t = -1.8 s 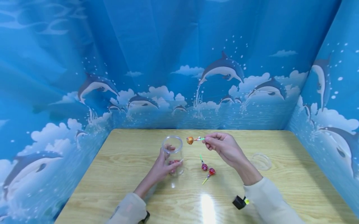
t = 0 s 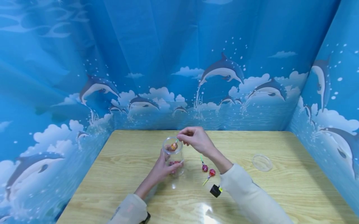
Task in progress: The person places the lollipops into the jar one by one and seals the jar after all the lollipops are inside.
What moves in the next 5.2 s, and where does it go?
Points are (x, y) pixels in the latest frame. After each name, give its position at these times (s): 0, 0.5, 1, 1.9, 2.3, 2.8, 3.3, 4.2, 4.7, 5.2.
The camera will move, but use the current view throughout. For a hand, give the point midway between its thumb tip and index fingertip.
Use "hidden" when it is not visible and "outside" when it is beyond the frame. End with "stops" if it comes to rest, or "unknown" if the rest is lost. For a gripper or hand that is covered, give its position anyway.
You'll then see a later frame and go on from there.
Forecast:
orange lollipop with green stick: (174, 146) (177, 160) stops
red lollipop with yellow stick: (212, 174) (212, 174) (212, 174) (212, 174) (211, 171) (210, 167) (210, 164) (217, 163) (215, 150) (204, 140)
right hand: (177, 137) (177, 133) (203, 147) (212, 179) (212, 176) (211, 174) (214, 174) (227, 164) (225, 152) (214, 141)

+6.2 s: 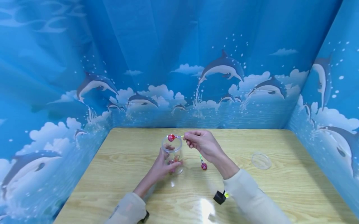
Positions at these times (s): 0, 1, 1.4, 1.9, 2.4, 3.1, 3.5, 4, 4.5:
red lollipop with yellow stick: (172, 138) (174, 160) stops
dark magenta lollipop with green stick: (204, 166) (204, 166) (204, 166) (204, 166) (204, 166) (204, 166) (204, 166) (208, 162) (217, 165)
right hand: (183, 136) (177, 135) (182, 135) (195, 140) (203, 147) (201, 157) (203, 159) (216, 164) (225, 163)

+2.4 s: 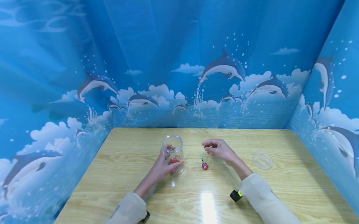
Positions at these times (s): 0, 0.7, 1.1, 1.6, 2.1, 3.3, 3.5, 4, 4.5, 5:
dark magenta lollipop with green stick: (205, 166) (205, 166) (204, 166) (208, 162) (218, 165) (210, 147) (203, 142) (181, 136) (171, 135) (175, 140)
right hand: (204, 147) (202, 157) (204, 159) (216, 164) (226, 163) (221, 146) (214, 142) (192, 134) (182, 133) (176, 133)

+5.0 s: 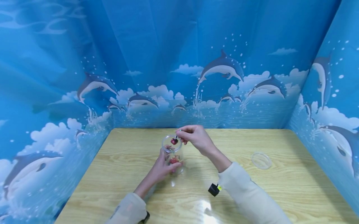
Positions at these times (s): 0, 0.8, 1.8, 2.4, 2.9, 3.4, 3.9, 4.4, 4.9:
dark magenta lollipop with green stick: (174, 141) (176, 159) hidden hidden hidden hidden hidden hidden hidden
clear round plastic jar lid: (261, 161) (261, 161) (261, 161) (261, 161) (261, 161) (261, 161) (249, 157) (233, 154) (214, 150)
right hand: (175, 133) (179, 132) (245, 145) (266, 155) (266, 160) (263, 161) (250, 158) (233, 154) (215, 150)

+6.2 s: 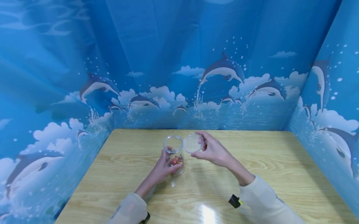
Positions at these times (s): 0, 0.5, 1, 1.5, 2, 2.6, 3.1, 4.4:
clear round plastic jar lid: (193, 143) (192, 139) (185, 137) (175, 140) (173, 143) stops
right hand: (193, 143) (190, 139) (183, 137) (174, 139) (172, 142) (172, 143) (181, 144) (181, 145)

